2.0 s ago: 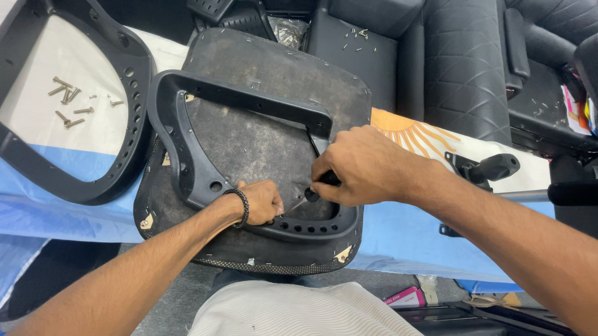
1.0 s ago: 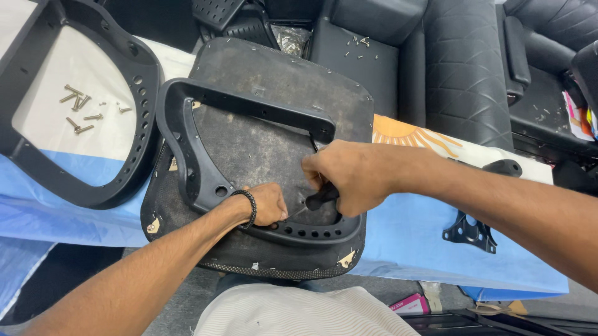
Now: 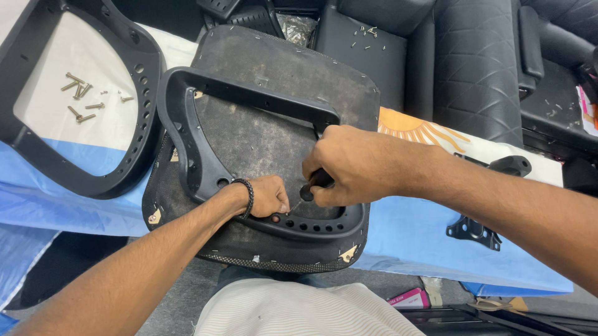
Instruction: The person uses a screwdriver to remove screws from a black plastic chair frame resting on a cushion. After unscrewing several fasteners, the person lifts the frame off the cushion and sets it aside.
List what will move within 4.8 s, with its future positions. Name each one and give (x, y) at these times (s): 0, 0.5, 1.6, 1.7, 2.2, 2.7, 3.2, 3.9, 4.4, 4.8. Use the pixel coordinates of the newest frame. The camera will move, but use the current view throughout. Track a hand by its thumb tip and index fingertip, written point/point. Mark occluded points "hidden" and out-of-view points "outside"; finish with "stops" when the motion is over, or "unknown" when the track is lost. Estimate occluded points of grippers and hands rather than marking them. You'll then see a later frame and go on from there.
right hand: (319, 191)/(315, 179) (322, 187)/(318, 178) (313, 188)/(317, 181) (308, 178)/(320, 176) (321, 197)/(297, 183) (301, 180)/(333, 179) (314, 188)/(331, 184) (315, 194)/(334, 191) (334, 195)/(323, 191) (308, 178)/(318, 180)

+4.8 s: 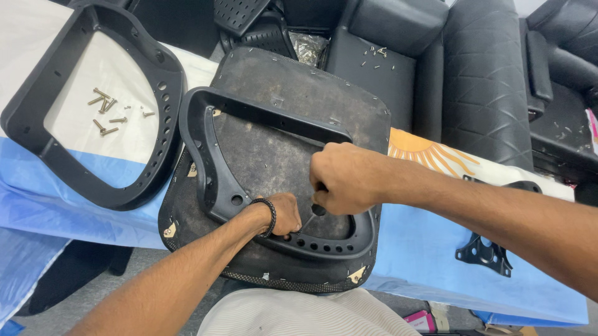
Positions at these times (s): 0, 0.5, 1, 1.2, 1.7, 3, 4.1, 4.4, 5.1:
black-handled screwdriver: (319, 208) (313, 215) (316, 211) (321, 217) (312, 214) (299, 183) (316, 201) (358, 197) (365, 197)
left hand: (290, 227)/(286, 235) (291, 226)/(283, 233) (289, 230)/(286, 240) (293, 231)/(289, 240) (280, 233)/(273, 232) (289, 227)/(289, 225) (303, 223)/(314, 211) (300, 233)/(299, 235) (264, 180)/(262, 169)
right hand: (321, 196)/(331, 198) (329, 221)/(319, 209) (317, 191)/(342, 206) (347, 217)/(332, 203) (318, 200)/(345, 201) (270, 178)/(286, 191) (297, 214)/(304, 173) (366, 171)/(381, 143) (384, 201)/(382, 205)

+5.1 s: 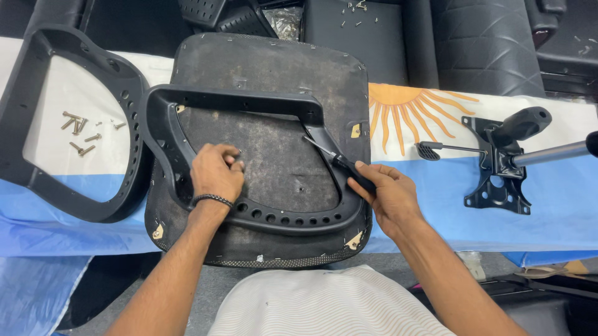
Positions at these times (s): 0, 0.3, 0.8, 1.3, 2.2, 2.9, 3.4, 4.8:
black-handled screwdriver: (342, 163) (341, 165) (344, 165) (349, 173) (355, 180) (351, 180) (379, 196) (367, 192)
left hand: (240, 165)/(236, 155) (242, 151)/(242, 146) (291, 183)/(291, 180) (325, 204)/(325, 198) (337, 202)/(334, 197) (334, 202)/(331, 194) (334, 209)/(336, 199) (332, 203)/(334, 197)
right hand: (361, 164)/(362, 169) (360, 164)/(355, 170) (364, 164)/(354, 173) (370, 169)/(357, 180) (375, 176)/(353, 184) (369, 182)/(363, 179) (394, 206)/(393, 181) (389, 205)/(380, 182)

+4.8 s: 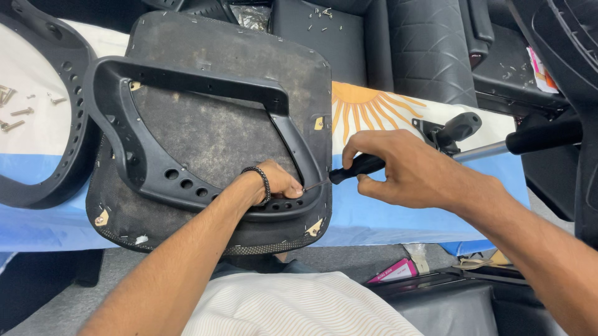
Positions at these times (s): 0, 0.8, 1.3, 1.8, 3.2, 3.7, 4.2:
black-handled screwdriver: (338, 175) (334, 168) (327, 172) (318, 158) (320, 156) (325, 158) (328, 161)
left hand: (300, 193)/(301, 188) (301, 190)/(298, 186) (299, 189)/(298, 186) (297, 193)/(297, 190) (297, 189)/(293, 194) (299, 193)/(291, 197) (296, 196)/(297, 200)
right hand: (358, 187)/(350, 166) (336, 175)/(373, 168) (341, 173)/(352, 170) (341, 163)/(326, 146) (328, 146)/(332, 150) (349, 160)/(336, 148) (337, 153)/(344, 154)

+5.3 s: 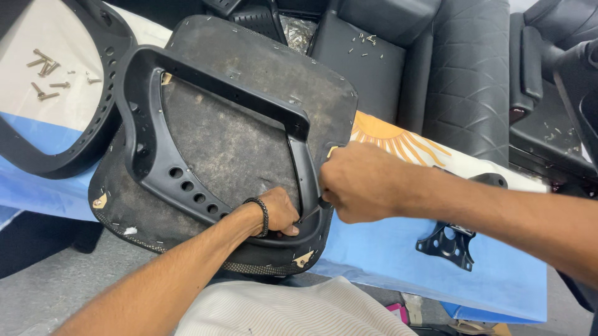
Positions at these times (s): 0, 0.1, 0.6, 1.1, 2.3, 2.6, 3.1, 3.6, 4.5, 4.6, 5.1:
black-handled screwdriver: (325, 202) (324, 205) (353, 194) (343, 211) (325, 208) (318, 200) (316, 199) (325, 204) stops
left hand: (296, 231)/(291, 230) (293, 232)/(288, 231) (296, 237)/(298, 224) (293, 235)/(298, 221) (291, 232)/(296, 220) (291, 230)/(297, 219) (292, 231)/(295, 216) (293, 231)/(290, 224) (294, 229)/(293, 221) stops
right hand: (342, 199)/(352, 195) (337, 199)/(349, 198) (360, 200)/(362, 188) (368, 218)/(350, 205) (351, 204)/(331, 197) (336, 205)/(329, 193) (327, 195)/(345, 193) (359, 202)/(330, 193) (347, 210)/(339, 189) (351, 198)/(325, 194) (335, 203)/(343, 206)

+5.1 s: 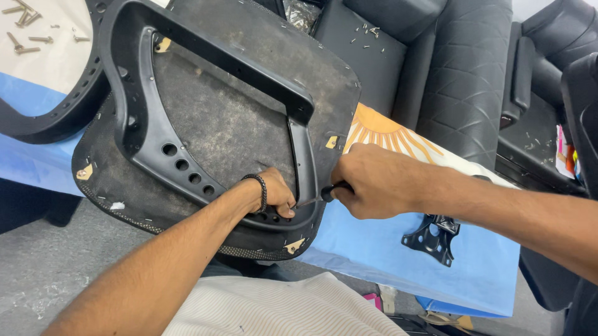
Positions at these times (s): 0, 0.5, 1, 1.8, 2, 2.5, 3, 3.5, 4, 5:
black plastic chair armrest frame: (231, 62) (228, 62) (224, 72) (221, 70) (228, 72) (212, 70) (226, 74) (235, 77) (188, 60) outside
black-handled screwdriver: (328, 193) (348, 164) (355, 154) (395, 274) (357, 266) (319, 242) (322, 194) (325, 192) (345, 171) (77, 14)
left hand: (292, 216)/(293, 208) (291, 218)/(289, 211) (295, 210)/(291, 210) (234, 194)/(236, 187) (228, 193)/(231, 190) (227, 208)/(222, 204) (137, 133)/(103, 108) (140, 133)/(143, 130) (108, 134)/(124, 153) outside
right hand: (342, 192)/(349, 196) (354, 149)/(367, 175) (364, 156)/(378, 161) (413, 308)/(438, 289) (368, 291)/(384, 278) (318, 264)/(324, 254) (297, 203)/(330, 200) (304, 204)/(309, 208) (324, 182)/(326, 186) (10, 13)/(73, 7)

